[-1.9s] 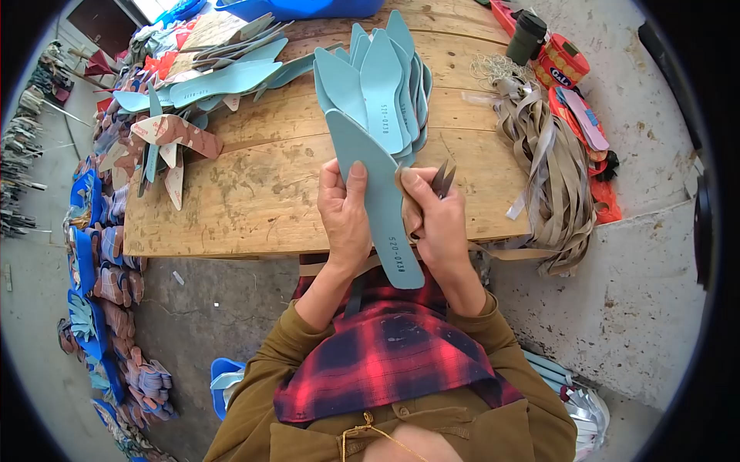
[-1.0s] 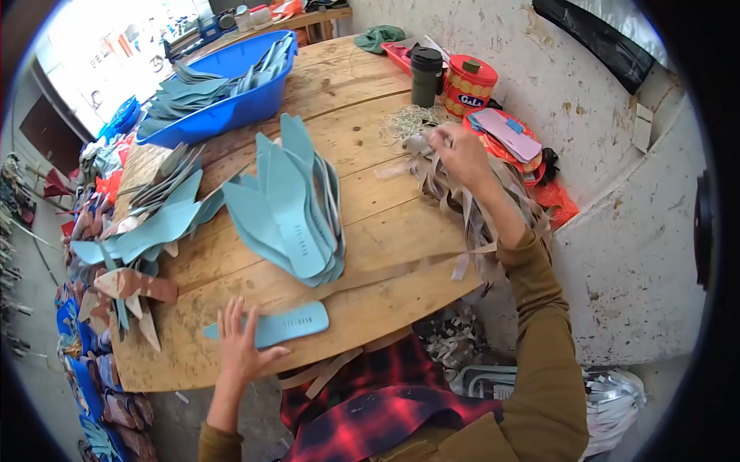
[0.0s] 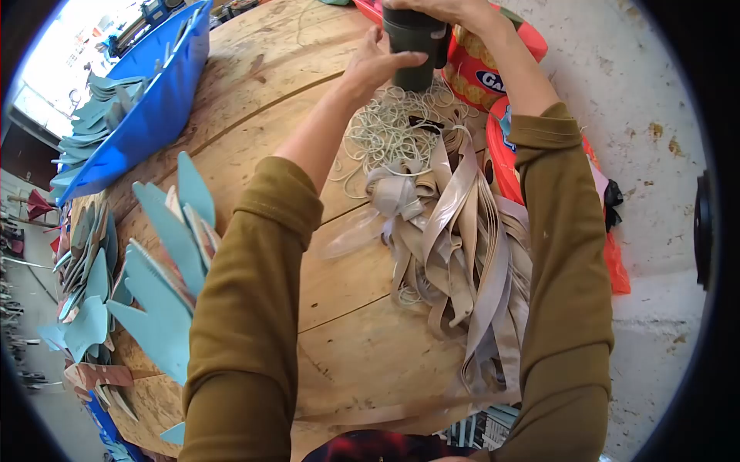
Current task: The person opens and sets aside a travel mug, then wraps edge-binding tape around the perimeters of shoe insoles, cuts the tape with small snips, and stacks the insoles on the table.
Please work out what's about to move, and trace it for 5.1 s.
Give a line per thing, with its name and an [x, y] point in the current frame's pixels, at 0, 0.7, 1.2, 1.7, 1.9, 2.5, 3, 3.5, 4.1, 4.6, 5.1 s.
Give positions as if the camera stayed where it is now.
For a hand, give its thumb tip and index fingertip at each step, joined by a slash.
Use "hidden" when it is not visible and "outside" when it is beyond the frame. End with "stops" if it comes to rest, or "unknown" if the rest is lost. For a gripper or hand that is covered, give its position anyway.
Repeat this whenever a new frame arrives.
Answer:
dark green travel mug with black lid: [414, 46] [379, 31] [222, 399] outside outside outside outside outside outside outside outside
left hand: [426, 56]/[397, 30] [428, 65]/[394, 22] outside/[186, 405] outside outside outside outside outside outside outside outside
right hand: [392, 2]/outside outside unknown

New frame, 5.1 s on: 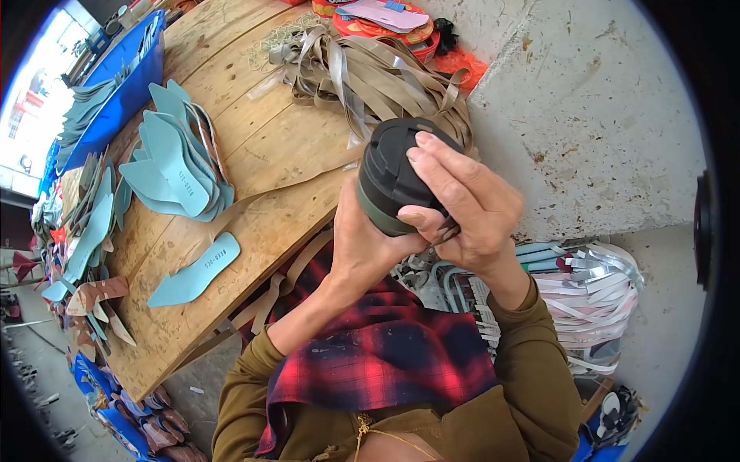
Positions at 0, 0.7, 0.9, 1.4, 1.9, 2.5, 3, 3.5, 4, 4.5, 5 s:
dark green travel mug with black lid: [401, 176] [434, 283] [430, 286] [425, 271] [380, 189] [366, 194] [374, 259] [367, 249] [342, 170] [272, 85] [233, 48]
small metal snips: hidden hidden hidden hidden [486, 166] [524, 185] [580, 220] [388, 128] [323, 111] [297, 106] [298, 54]
left hand: [429, 229]/[389, 171] [421, 264]/[412, 229] [413, 266]/[406, 234] [421, 268]/[412, 214] [406, 250]/[359, 181] [392, 247]/[348, 185] [373, 245]/[358, 203] [378, 248]/[349, 194] [370, 223]/[320, 153] [309, 110]/[271, 94] [266, 54]/[238, 45]
right hand: [407, 201]/[426, 153] [607, 282]/[534, 215] [630, 295]/[533, 220] [592, 251]/[512, 186] [442, 143]/[424, 114] [395, 166]/[396, 128] [496, 256]/[460, 158] [505, 223]/[455, 135] [337, 216]/[329, 146] [289, 107]/[271, 77] [286, 61]/[288, 48]

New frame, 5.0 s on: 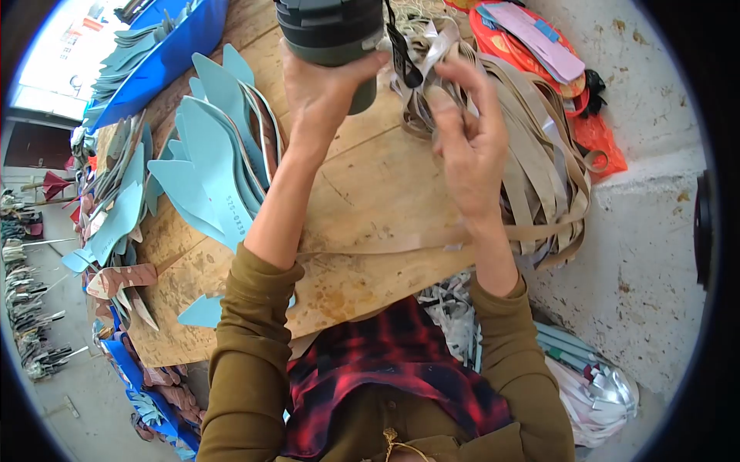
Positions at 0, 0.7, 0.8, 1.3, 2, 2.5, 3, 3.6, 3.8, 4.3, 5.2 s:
dark green travel mug with black lid: [333, 37] [300, 5] [304, 3] outside outside [315, 1] [320, 15] [327, 31] stops
light blue insole: [208, 312] [208, 312] [208, 312] [208, 312] [208, 312] [208, 312] [208, 312] [208, 312] [235, 317] [203, 375] [306, 401]
small metal snips: [453, 95] [411, 91] [410, 91] [399, 93] hidden hidden hidden [306, 254] [325, 263] [344, 290] [387, 350]
tan edge-binding tape: [376, 245] [376, 245] [376, 245] [376, 245] [376, 245] [376, 245] [376, 245] [284, 260] [302, 269] [329, 183] [295, 241]
left hand: [389, 61]/[340, 28] [335, 4]/[291, 4] [341, 5]/[297, 3] [358, 4]/outside [356, 9]/outside [348, 2]/outside [237, 128]/[244, 93] [262, 338]/[234, 322] [250, 325]/[220, 289] [164, 375]/[233, 338] [301, 445]/[307, 376]
right hand: [429, 101]/[436, 73] [396, 80]/[398, 97] [393, 79]/[398, 97] [382, 89]/[390, 94] [381, 46]/[383, 49] outside outside [298, 265]/[307, 252] [313, 278]/[326, 273] outside [353, 343]/[341, 342]

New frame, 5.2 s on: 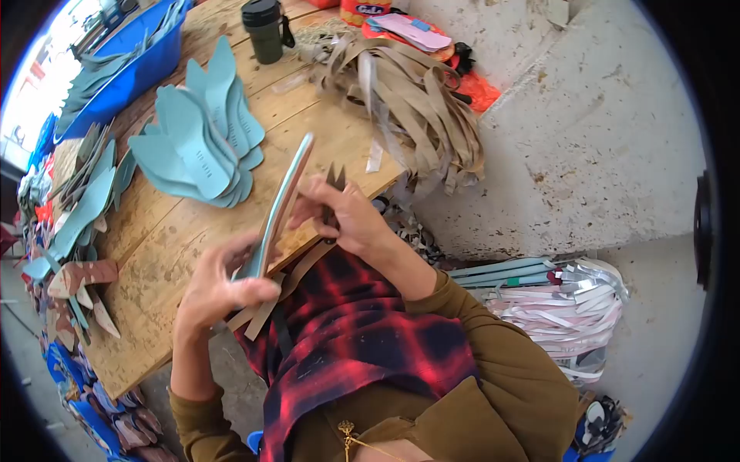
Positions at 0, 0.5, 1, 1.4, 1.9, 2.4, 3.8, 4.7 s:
light blue insole: [277, 214] [120, 187] [117, 160] [135, 220] [136, 221] [179, 170] [258, 287] [245, 285]
small metal snips: [334, 187] hidden hidden hidden hidden hidden [310, 208] [265, 198]
tan edge-binding tape: [266, 108] [256, 94] [257, 98] [206, 159] [220, 166] [252, 151] [298, 229] [263, 228]
orange plastic scrap: [478, 91] [474, 93] [473, 67] [283, 218] [295, 194] [447, 246] hidden hidden
left hand: [278, 291]/[275, 243] [108, 253]/[158, 188] [79, 210]/[142, 145] [56, 225]/[133, 158] [64, 209]/[146, 162] [143, 184]/[200, 161] [273, 329]/[259, 274] [280, 306]/[263, 265]
right hand: [307, 180]/[298, 193] [467, 60]/[478, 60] [474, 69]/[477, 70] [282, 234]/[266, 213] [279, 212]/[282, 205] [439, 226]/[447, 228] [286, 220]/[275, 231] [249, 200]/[235, 220]

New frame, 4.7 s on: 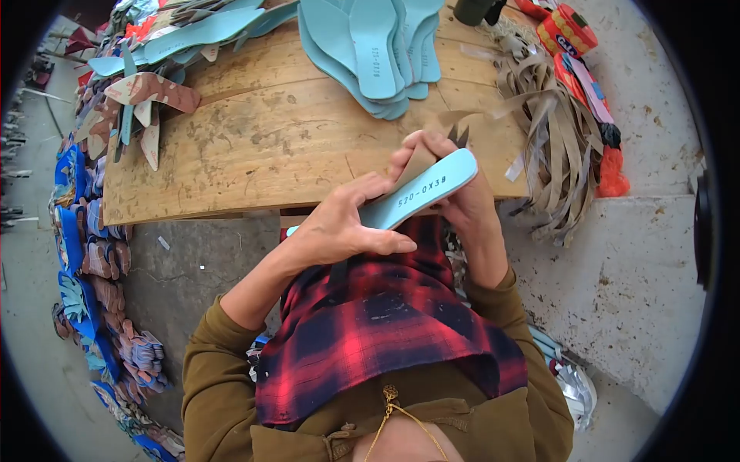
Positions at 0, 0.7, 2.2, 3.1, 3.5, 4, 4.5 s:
light blue insole: [393, 203] [414, 245] [314, 155] [387, 193] [406, 178] [480, 141] [443, 113]
small metal snips: [456, 139] [480, 160] [501, 211] [501, 168] [499, 168] [497, 169] [470, 139]
tan edge-binding tape: [416, 159] [425, 219] [449, 172] [500, 146] [480, 191] [558, 154] [499, 116]
left hand: [403, 245]/[399, 194] [409, 241]/[401, 242] [394, 158]/[377, 95] [409, 80]/[409, 76] [384, 80]/[386, 73] [456, 193]/[443, 119] [435, 181]/[439, 124]
right hand: [442, 129]/[406, 135] [479, 159]/[464, 176] [459, 174]/[435, 170] [476, 132]/[448, 117] [412, 236]/[439, 157] [490, 127]/[475, 102] [476, 120]/[458, 143]

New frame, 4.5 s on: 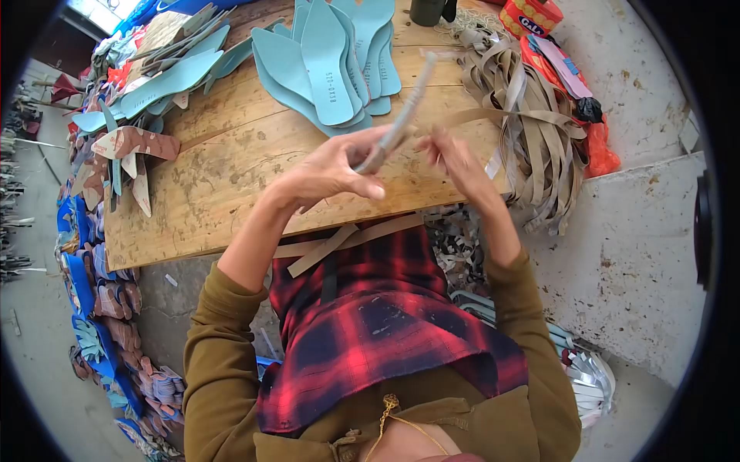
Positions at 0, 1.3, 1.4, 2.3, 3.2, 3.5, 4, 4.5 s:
light blue insole: [395, 129] [301, 172] [291, 162] [182, 173] stops
light blue insole: [326, 60] [326, 60] [326, 60] [321, 51] [320, 195] [356, 161] [321, 192] [356, 250]
small metal snips: [432, 148] hidden hidden [366, 160] [412, 168] [428, 136] [442, 77] [424, 204]
tan edge-binding tape: [457, 119] [466, 152] [466, 152] [429, 147] [465, 212] [492, 191] [429, 127] [383, 211]
left hand: [387, 204]/[395, 140] [273, 154]/[300, 159] [271, 159]/[307, 152] [334, 39]/[300, 32] [328, 157]/[321, 150] [367, 139]/[355, 117] [321, 245]/[311, 197] [335, 305]/[346, 227]
right hand: [434, 129]/[423, 154] [328, 221]/[324, 226] [338, 203]/[337, 213] [327, 158]/[355, 159] [374, 158]/[368, 158] [398, 120]/[393, 121] [424, 87]/[428, 87] [392, 204]/[379, 203]

